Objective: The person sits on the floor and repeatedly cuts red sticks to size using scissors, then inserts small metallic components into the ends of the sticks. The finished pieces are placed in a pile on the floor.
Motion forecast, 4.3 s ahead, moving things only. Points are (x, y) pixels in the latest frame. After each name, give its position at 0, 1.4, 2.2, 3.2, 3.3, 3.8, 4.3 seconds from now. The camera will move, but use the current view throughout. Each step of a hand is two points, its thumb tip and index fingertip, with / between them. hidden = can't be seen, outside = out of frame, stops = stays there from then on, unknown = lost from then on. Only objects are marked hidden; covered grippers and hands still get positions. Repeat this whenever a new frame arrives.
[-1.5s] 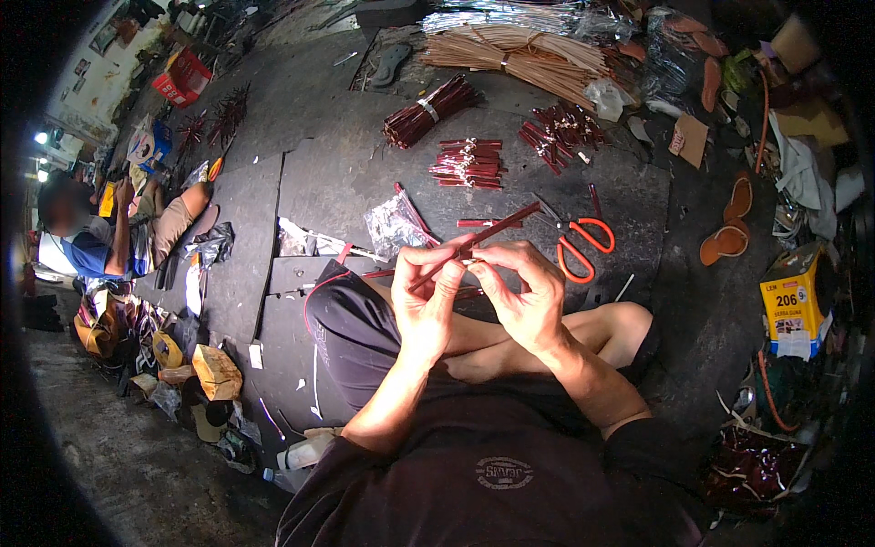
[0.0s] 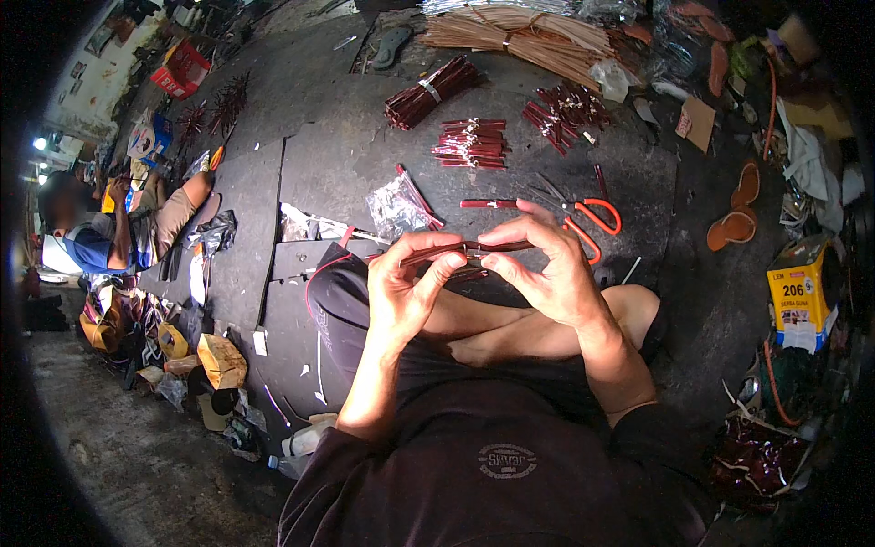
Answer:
red strip with metal ornament: (472, 249) (472, 241) (480, 243) (474, 243) (467, 242) (459, 208) (434, 223)
left hand: (459, 260)/(452, 240) (460, 251)/(454, 229) (471, 251)/(468, 235) (437, 243)/(443, 234) (428, 242)/(433, 232) (391, 232)/(407, 219) (361, 215)/(406, 214)
right hand: (486, 267)/(490, 241) (497, 255)/(504, 232) (499, 249)/(491, 237) (494, 257)/(492, 229) (505, 252)/(503, 227) (523, 213)/(498, 201) (499, 230)/(489, 216)

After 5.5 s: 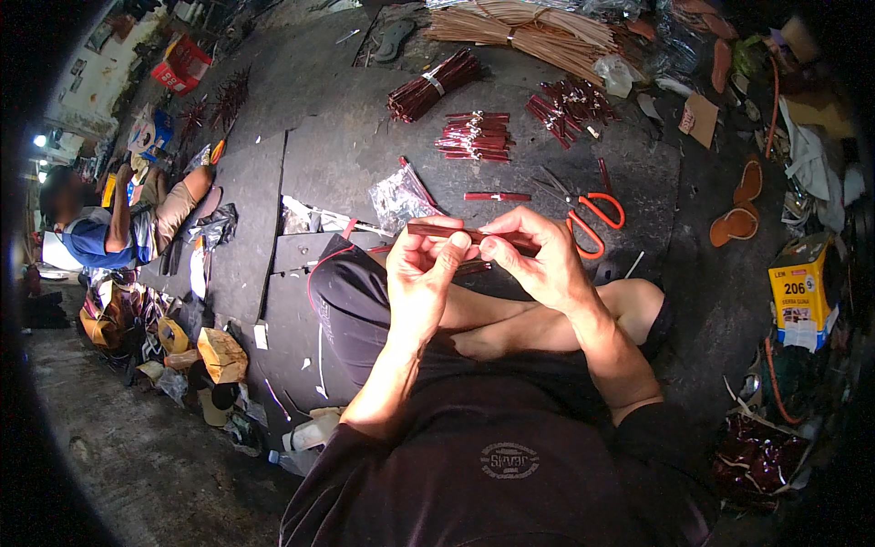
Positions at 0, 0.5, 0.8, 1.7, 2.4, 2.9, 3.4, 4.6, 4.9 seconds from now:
red strip with metal ornament: (476, 237) (480, 239) (478, 238) (470, 245) (452, 227) (462, 213) (473, 190) (474, 157) (477, 158)
left hand: (461, 239)/(456, 221) (473, 244)/(464, 230) (472, 244)/(462, 230) (464, 241)/(456, 224) (451, 223)/(451, 214) (409, 213)/(417, 197) (430, 221)/(444, 211) (376, 192)/(381, 187) (377, 193)/(382, 189)
right hand: (490, 245)/(487, 235) (486, 237)/(487, 237) (488, 240)/(484, 234) (479, 247)/(483, 247) (468, 241)/(466, 223) (518, 209)/(509, 202) (502, 207)/(487, 201) (476, 166)/(482, 161) (439, 222)/(447, 199)

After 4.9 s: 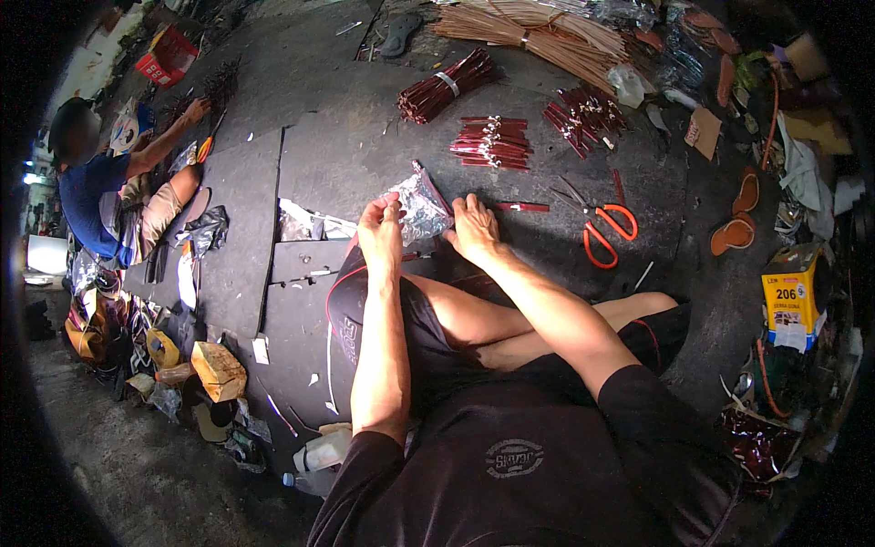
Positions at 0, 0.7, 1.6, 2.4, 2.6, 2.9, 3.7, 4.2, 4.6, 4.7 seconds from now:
plain red strip: hidden (471, 191) (503, 220) (523, 195) (528, 193) (528, 196) (509, 213) stops
left hand: (392, 202)/(396, 197) (424, 208)/(427, 203) (474, 209)/(469, 193) (487, 185)/(487, 177) (482, 191)/(479, 181) (484, 196)/(480, 192) (503, 245)/(499, 214) (510, 248)/(497, 212) stops
right hand: (450, 230)/(460, 206) (487, 194)/(493, 189) (527, 222)/(531, 208) (559, 200)/(553, 199) (565, 200)/(560, 199) (567, 203)/(562, 201) (532, 215)/(531, 214) (540, 218)/(539, 213) (528, 247)/(534, 215) (530, 246)/(534, 215)

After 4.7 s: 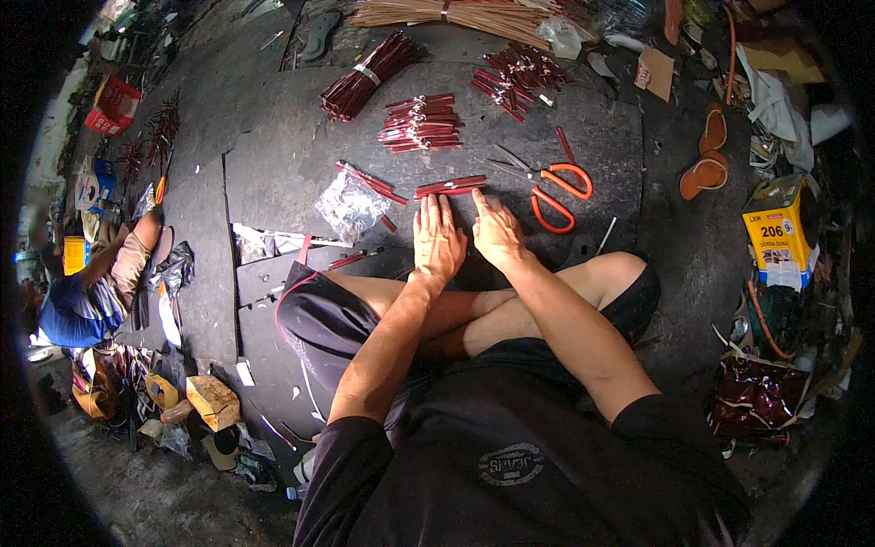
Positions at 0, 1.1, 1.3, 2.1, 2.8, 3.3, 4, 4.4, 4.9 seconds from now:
orange-handled scissors: (533, 175) (536, 174) (535, 177) (478, 209) (475, 207) (475, 208) (459, 183) (460, 190) (476, 217)
right hand: (480, 222)/(480, 189) (553, 210)/(563, 169) (560, 205)/(565, 176) (499, 182)/(502, 251) (494, 184)/(499, 247) (493, 183)/(499, 249) (465, 141)/(490, 231) (459, 162)/(488, 230) (494, 191)/(494, 261)

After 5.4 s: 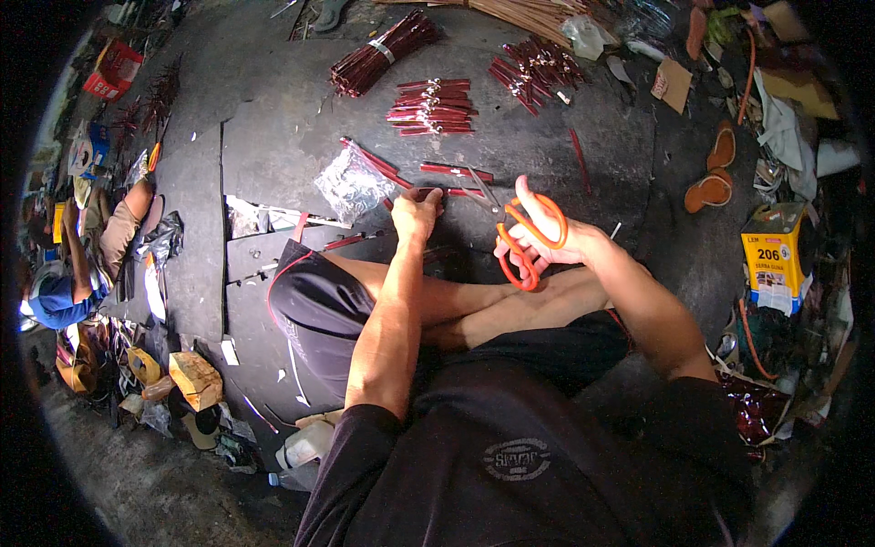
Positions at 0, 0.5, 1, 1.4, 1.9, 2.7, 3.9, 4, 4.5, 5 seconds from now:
orange-handled scissors: (498, 209) (489, 212) (489, 211) (490, 211) (485, 200) (483, 216) (486, 204) (485, 204) (481, 191) (478, 184)
left hand: (439, 191)/(434, 195) (440, 191)/(436, 195) (439, 190)/(435, 194) (439, 190)/(435, 195) (437, 191)/(426, 199) (455, 196)/(436, 210) (454, 201)/(443, 212) (455, 204)/(446, 213) (493, 206)/(501, 209) (493, 198)/(504, 202)
right hand: (527, 180)/(506, 259) (515, 183)/(501, 259) (516, 184)/(502, 260) (518, 181)/(502, 258) (489, 168)/(512, 242) (500, 196)/(493, 263) (505, 162)/(500, 250) (503, 159)/(500, 250) (486, 145)/(505, 238) (474, 133)/(508, 229)

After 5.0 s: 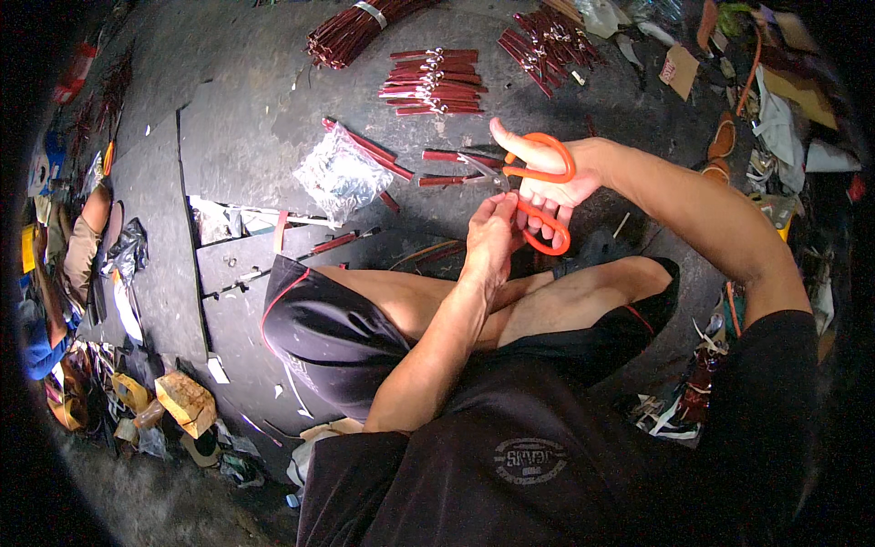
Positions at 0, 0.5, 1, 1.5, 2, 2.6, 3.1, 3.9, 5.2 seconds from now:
plain red strip: (455, 179) (455, 179) (455, 179) (432, 179) (287, 153) (282, 174) (307, 163) (271, 192) (471, 288)
orange-handled scissors: (499, 179) (487, 177) (500, 213) (513, 232) (563, 158) stops
left hand: (510, 192)/(519, 194) (498, 191)/(509, 192) (464, 204)/(447, 198) (427, 176)/(432, 176) (262, 155)/(265, 153) (262, 181)/(269, 178) (283, 169)/(291, 160) (244, 194)/(252, 182) (469, 239)/(501, 255)
right hand: (499, 122)/(526, 226) (480, 119)/(514, 222) (533, 190)/(512, 262) (574, 226)/(517, 282) (572, 205)/(587, 164) (341, 177)/(339, 173) (351, 173)/(352, 162) (347, 166)/(350, 159) (529, 286)/(541, 235)

